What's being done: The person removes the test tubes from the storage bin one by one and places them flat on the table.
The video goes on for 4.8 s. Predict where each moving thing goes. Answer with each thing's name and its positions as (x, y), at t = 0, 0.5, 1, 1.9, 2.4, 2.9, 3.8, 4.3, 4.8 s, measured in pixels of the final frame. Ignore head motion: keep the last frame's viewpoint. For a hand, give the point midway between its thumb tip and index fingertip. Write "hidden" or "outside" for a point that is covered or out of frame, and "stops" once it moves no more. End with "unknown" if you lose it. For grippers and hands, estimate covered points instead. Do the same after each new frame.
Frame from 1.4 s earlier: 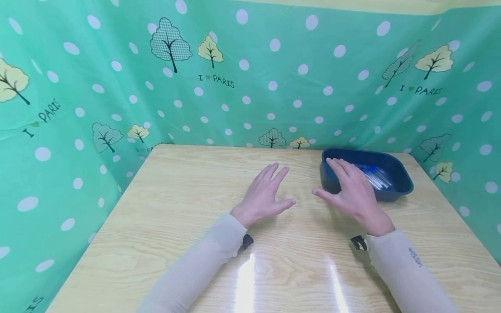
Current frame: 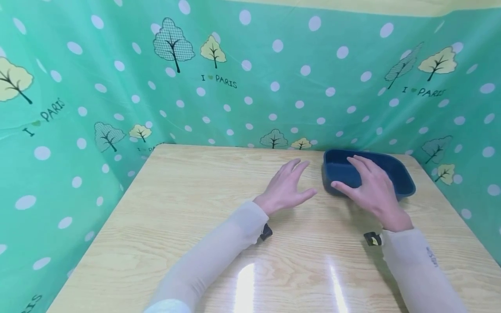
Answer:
left hand: (311, 176) (315, 174) (317, 174) (324, 172) (328, 173) (329, 174) stops
right hand: (341, 171) (347, 170) (353, 169) (366, 167) (373, 168) (383, 171) (397, 172) (403, 173) (404, 178)

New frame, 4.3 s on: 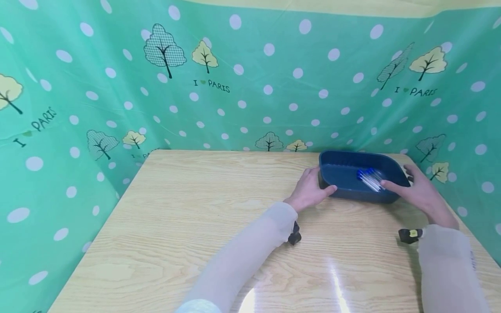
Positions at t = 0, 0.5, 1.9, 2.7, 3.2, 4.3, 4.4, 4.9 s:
right hand: (398, 173) (398, 178) (395, 181) (394, 182) (393, 181) (387, 180) (387, 180) unknown

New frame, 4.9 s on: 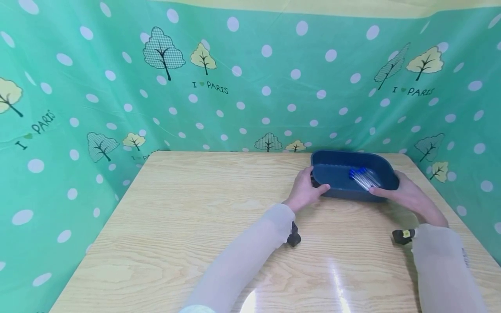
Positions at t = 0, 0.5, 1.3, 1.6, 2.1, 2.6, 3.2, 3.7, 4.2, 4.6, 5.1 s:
dark blue plastic storage bin: (354, 176) (351, 175) (346, 175) (344, 175) (342, 175) (339, 175) (336, 174) (334, 174) (330, 175) (328, 175) (326, 174)
left hand: (319, 175) (316, 175) (311, 175) (310, 176) (308, 176) (304, 175) (301, 175) (299, 175) (296, 175) stops

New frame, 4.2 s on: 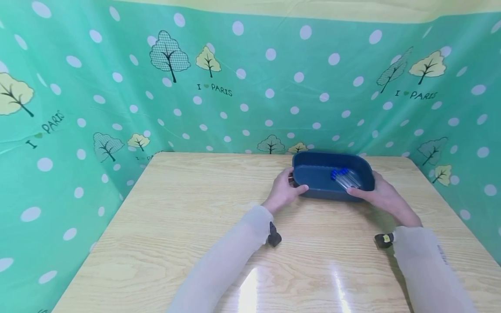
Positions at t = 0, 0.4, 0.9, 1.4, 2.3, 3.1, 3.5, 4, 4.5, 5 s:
dark blue plastic storage bin: (333, 177) (330, 177) (329, 176) (327, 176) (323, 176) (319, 175) (318, 175) (315, 175) stops
left hand: (298, 177) (296, 177) (294, 177) (293, 177) (288, 177) (284, 177) (283, 177) (281, 177) stops
right hand: (360, 179) (358, 178) (355, 178) (354, 178) (349, 177) unknown

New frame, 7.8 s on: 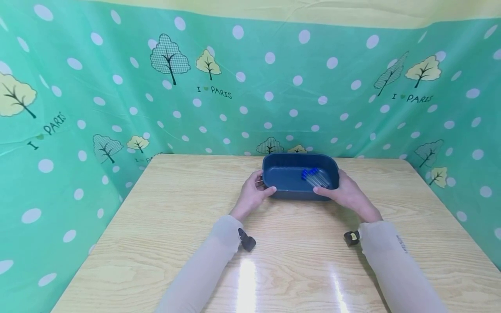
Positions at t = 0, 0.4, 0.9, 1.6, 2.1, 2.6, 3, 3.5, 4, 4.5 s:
dark blue plastic storage bin: (301, 177) (299, 177) (297, 176) (294, 176) (293, 177) (291, 177) (290, 177) (288, 177) stops
left hand: (266, 180) (265, 180) (263, 180) (260, 180) (258, 180) (257, 180) (255, 181) (253, 181) stops
right hand: (321, 177) (319, 177) (318, 177) (316, 177) (314, 177) stops

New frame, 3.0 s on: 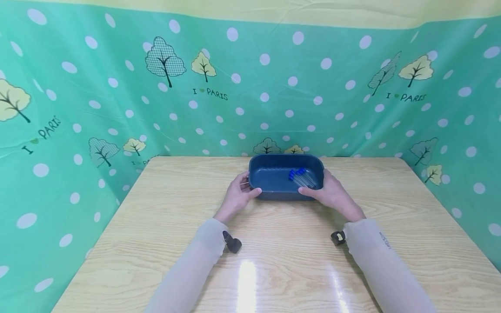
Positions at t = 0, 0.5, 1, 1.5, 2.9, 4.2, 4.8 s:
dark blue plastic storage bin: (287, 177) (285, 178) (283, 177) (282, 178) (275, 179) (271, 180) (270, 180)
left hand: (251, 181) (249, 182) (247, 182) (246, 182) (240, 183) unknown

